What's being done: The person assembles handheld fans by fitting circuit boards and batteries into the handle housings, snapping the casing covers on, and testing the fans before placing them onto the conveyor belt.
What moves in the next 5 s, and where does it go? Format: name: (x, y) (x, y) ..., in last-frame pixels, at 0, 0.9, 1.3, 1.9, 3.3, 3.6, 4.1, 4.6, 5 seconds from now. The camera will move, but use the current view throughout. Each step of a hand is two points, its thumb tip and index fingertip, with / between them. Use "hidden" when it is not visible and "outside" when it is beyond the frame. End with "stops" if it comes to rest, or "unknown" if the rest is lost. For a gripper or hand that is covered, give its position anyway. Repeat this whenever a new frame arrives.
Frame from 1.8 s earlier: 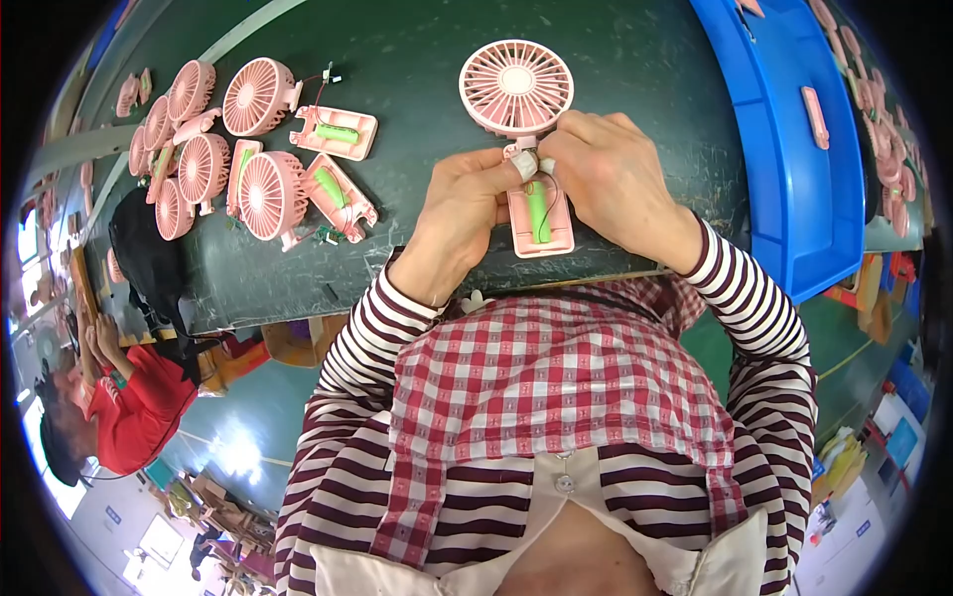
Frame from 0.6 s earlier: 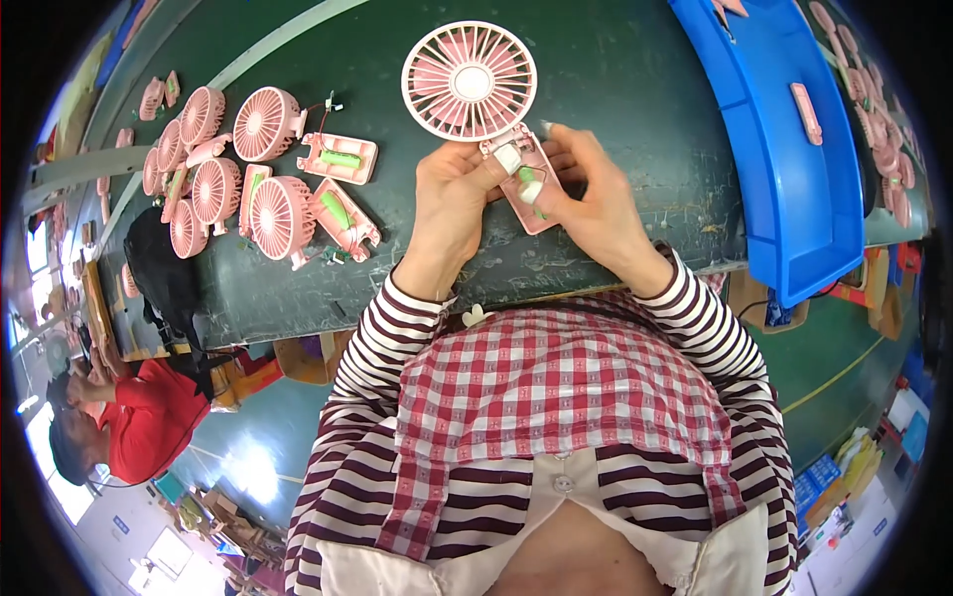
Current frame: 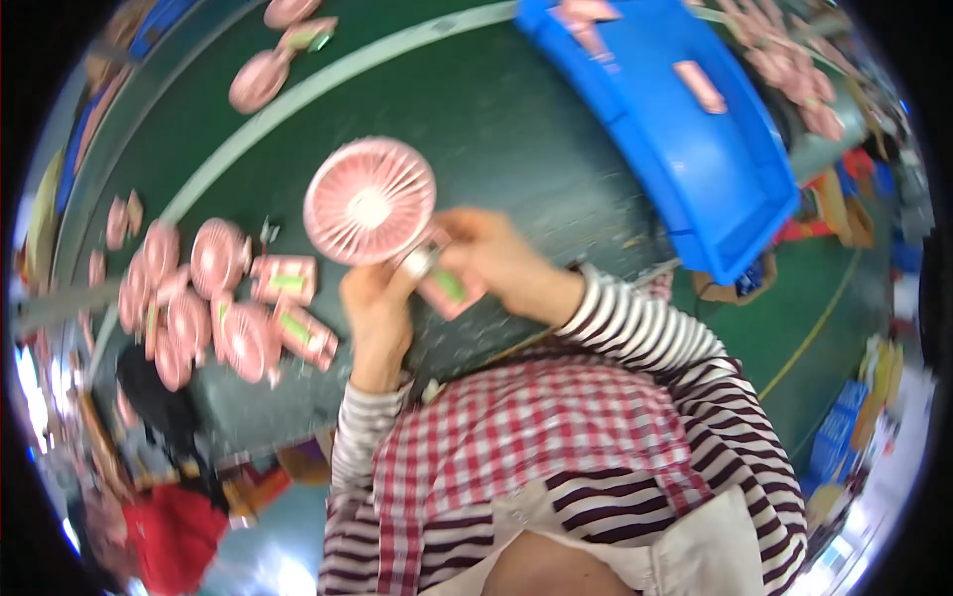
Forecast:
pink handheld fan: (393, 229) (415, 235) (407, 231) (377, 268) (330, 284) (333, 284) (346, 278) (351, 275) (363, 256)
pink handle cover: (700, 86) (695, 91) (664, 65) (449, 235) (423, 288) (427, 287) (428, 289) (419, 294) (420, 291)
left hand: (422, 258)/(415, 230) (425, 253)/(433, 240) (429, 239)/(443, 231) (441, 248)/(454, 241) (419, 229)/(453, 232) (441, 236)/(461, 233) (437, 232)/(455, 232) (434, 234)/(452, 234) (434, 242)/(455, 224)
right hand: (438, 255)/(426, 227) (682, 75)/(685, 62) (677, 56)/(679, 16) (505, 247)/(492, 195) (491, 311)/(470, 251) (495, 311)/(469, 251) (486, 291)/(505, 289) (474, 290)/(489, 308) (455, 283)/(458, 269)

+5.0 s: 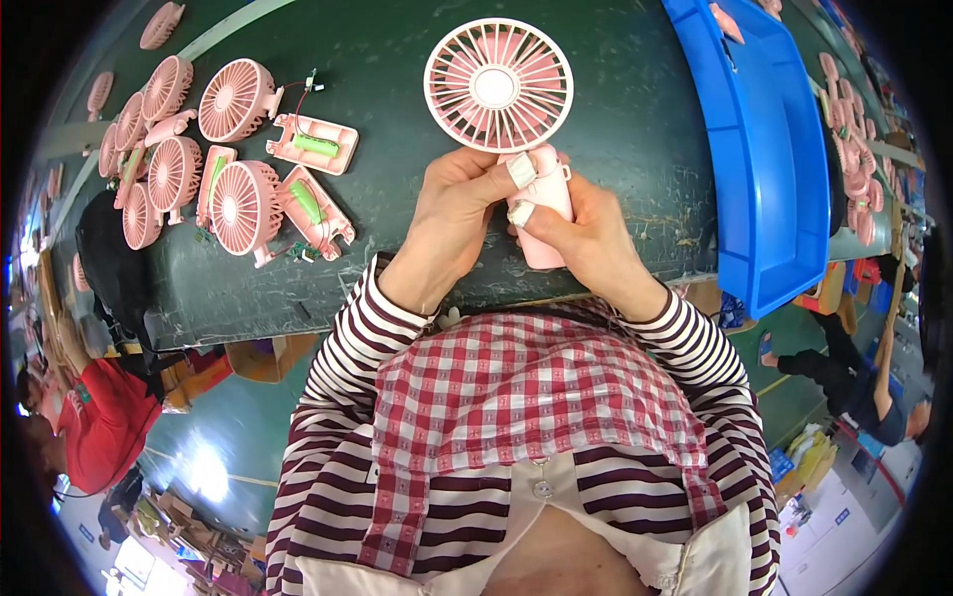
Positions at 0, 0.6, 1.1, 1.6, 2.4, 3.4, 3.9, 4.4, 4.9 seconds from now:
pink handheld fan: (514, 134) (522, 144) (523, 149) (541, 26) hidden hidden hidden hidden hidden
pink handle cover: (542, 206) (552, 218) (555, 221) (579, 87) hidden hidden hidden hidden hidden
pink fan with open battery housing: hidden hidden hidden outside outside (190, 178) stops
pink handheld fan: hidden hidden hidden outside outside outside outside (520, 41) (605, 181)
left hand: (523, 157)/(544, 148) (542, 178)/(548, 147) (549, 176)/(553, 146) (502, 89)/(521, 87) (548, 124)/(548, 115) (544, 135)/(540, 138) (543, 132)/(541, 131) (569, 240)/(565, 231) (529, 83)/(540, 49)
right hand: (522, 209)/(522, 196) (527, 214)/(527, 190) (530, 207)/(530, 187) (544, 103)/(537, 89) outside outside outside (541, 114)/(549, 9) (661, 209)/(659, 169)

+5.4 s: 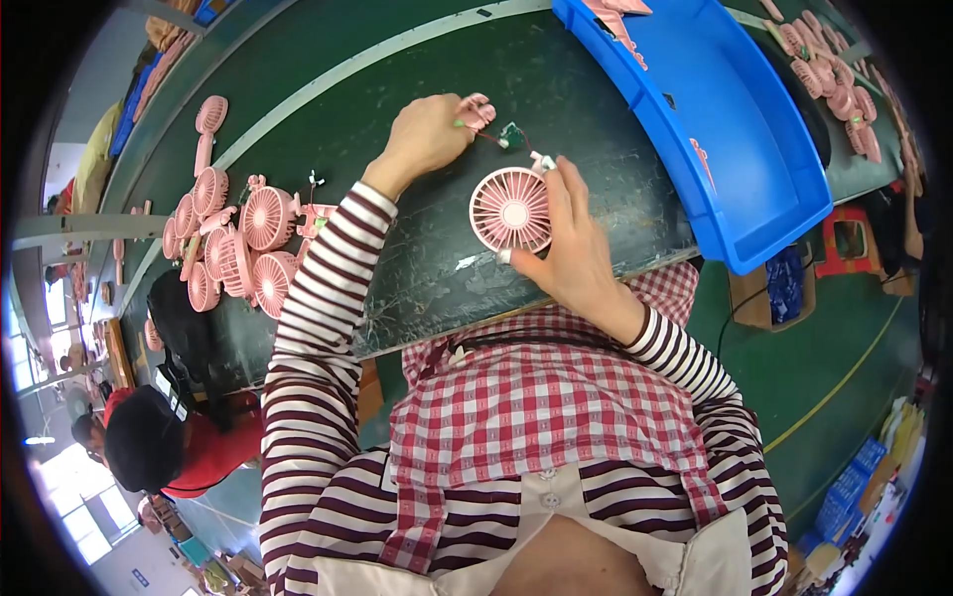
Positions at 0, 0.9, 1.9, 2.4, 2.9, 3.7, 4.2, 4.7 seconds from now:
pink handheld fan: (508, 191) (520, 198) (497, 230) (534, 109) (466, 126) (509, 138) (525, 99) (507, 96)
left hand: (462, 134)/(460, 118) (422, 228)/(440, 236) (482, 247)/(483, 252) (500, 142)/(505, 157) (450, 144)/(463, 157) (497, 158)/(518, 168) (508, 151)/(521, 151) (498, 150)/(513, 147)
right hand: (521, 250)/(560, 170) (604, 116)/(618, 50) (454, 144)/(449, 118) (535, 78)/(572, 49) (558, 19)/(604, 3) (517, 147)/(514, 126) (526, 146)/(520, 125) (525, 144)/(526, 128)

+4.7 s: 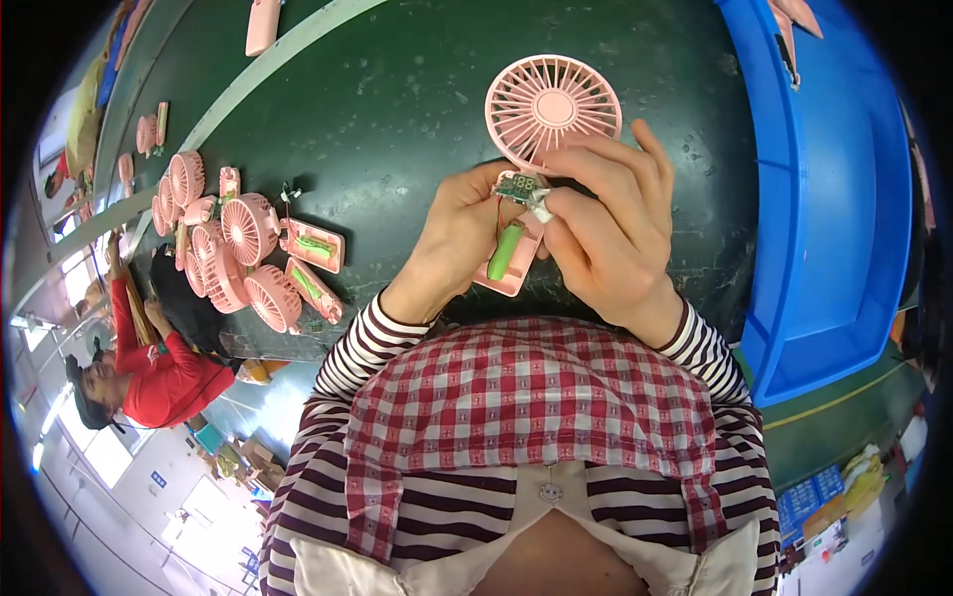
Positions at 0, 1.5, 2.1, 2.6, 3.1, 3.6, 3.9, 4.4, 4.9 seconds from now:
pink handheld fan: (541, 152) (448, 170) (445, 182) (441, 189) (446, 189) (451, 186) (454, 184) (468, 179) (437, 170)
left hand: (520, 189)/(544, 179) (451, 181)/(484, 181) (427, 181)/(460, 180) (424, 182)/(458, 180) (425, 188)/(464, 190) (453, 212)/(477, 203) (464, 213)/(484, 205) (469, 201)/(493, 198) (457, 192)/(475, 178)
right hand: (556, 213)/(561, 200) (500, 223)/(484, 218) (489, 201)/(475, 191) (483, 209)/(469, 199) (496, 222)/(468, 212) (491, 230)/(473, 210) (495, 225)/(481, 210) (502, 208)/(494, 200) (504, 214)/(483, 191)

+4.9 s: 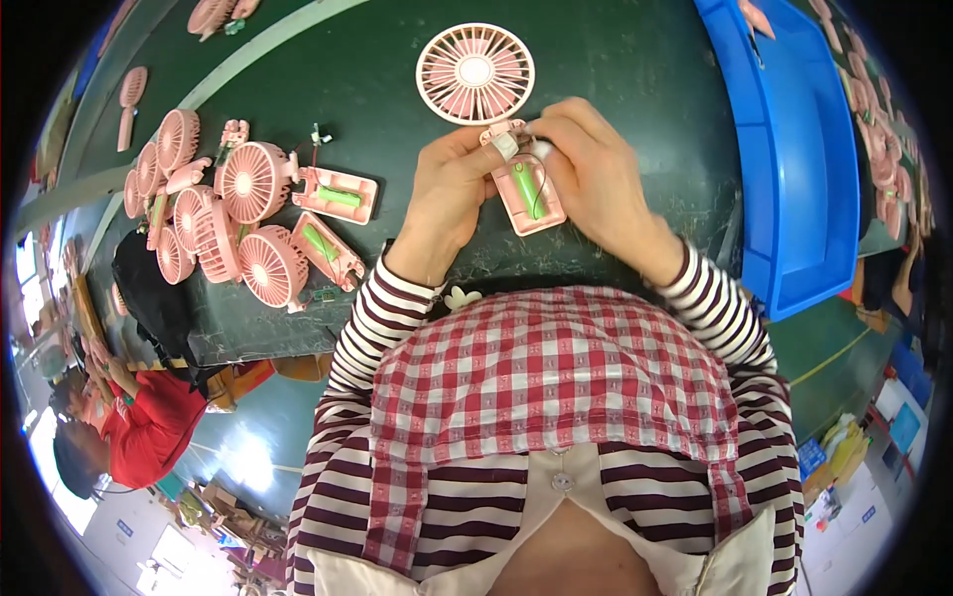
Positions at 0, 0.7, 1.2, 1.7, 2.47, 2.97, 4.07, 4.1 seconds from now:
pink handheld fan: (493, 116) (462, 95) (480, 95) (486, 98) (480, 117) (502, 120) (477, 120) (482, 119)
pink handle cover: hidden hidden hidden hidden hidden (807, 209) (661, 155) (638, 204)
left hand: (510, 138)/(521, 131) (484, 124)/(491, 107) (494, 129)/(504, 113) (501, 128)/(510, 119) (496, 156)/(499, 137) (511, 149)/(522, 137) (498, 139)/(508, 134) (501, 137)/(511, 133)
right hand: (557, 156)/(543, 132) (530, 214)/(497, 153) (556, 171)/(548, 92) (564, 185)/(541, 118) (548, 201)/(526, 147) (642, 143)/(611, 85) (720, 120)/(694, 47) (694, 177)/(656, 99)

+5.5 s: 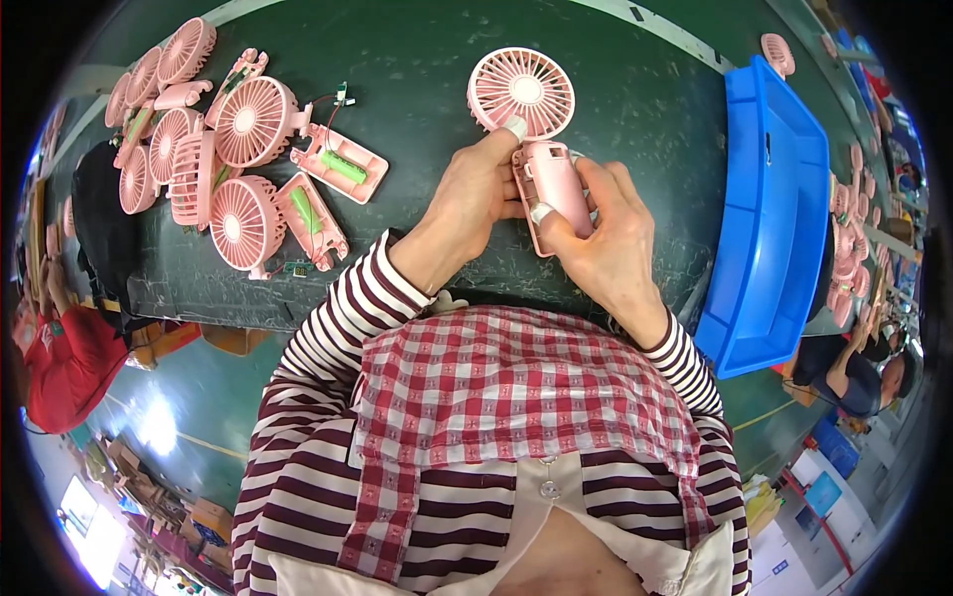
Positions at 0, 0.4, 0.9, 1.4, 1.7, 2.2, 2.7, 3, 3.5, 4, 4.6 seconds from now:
pink handheld fan: (533, 137) (534, 135) (533, 133) (527, 135) (534, 126) (537, 122) (540, 119) (549, 95) outside stops
pink handle cover: (555, 191) (550, 190) (546, 190) (546, 196) (553, 198) (562, 198) (562, 192) (567, 162) outside outside outside
left hand: (516, 122)/(548, 147) (518, 123)/(546, 147) (541, 142)/(550, 153) (544, 144)/(548, 149) (550, 149)/(561, 146) (564, 157)/(575, 146) (574, 178)/(575, 140) (570, 142)/(575, 117) (538, 200)/(542, 173) (515, 198)/(528, 173) (509, 189)/(517, 172)
right hand: (557, 210)/(579, 160) (549, 210)/(569, 161) (543, 209)/(564, 163) (552, 234)/(584, 197) (543, 206)/(535, 198) (534, 216)/(541, 198) (543, 209)/(544, 179) (549, 173)/(545, 147) outside outside (742, 0)/outside

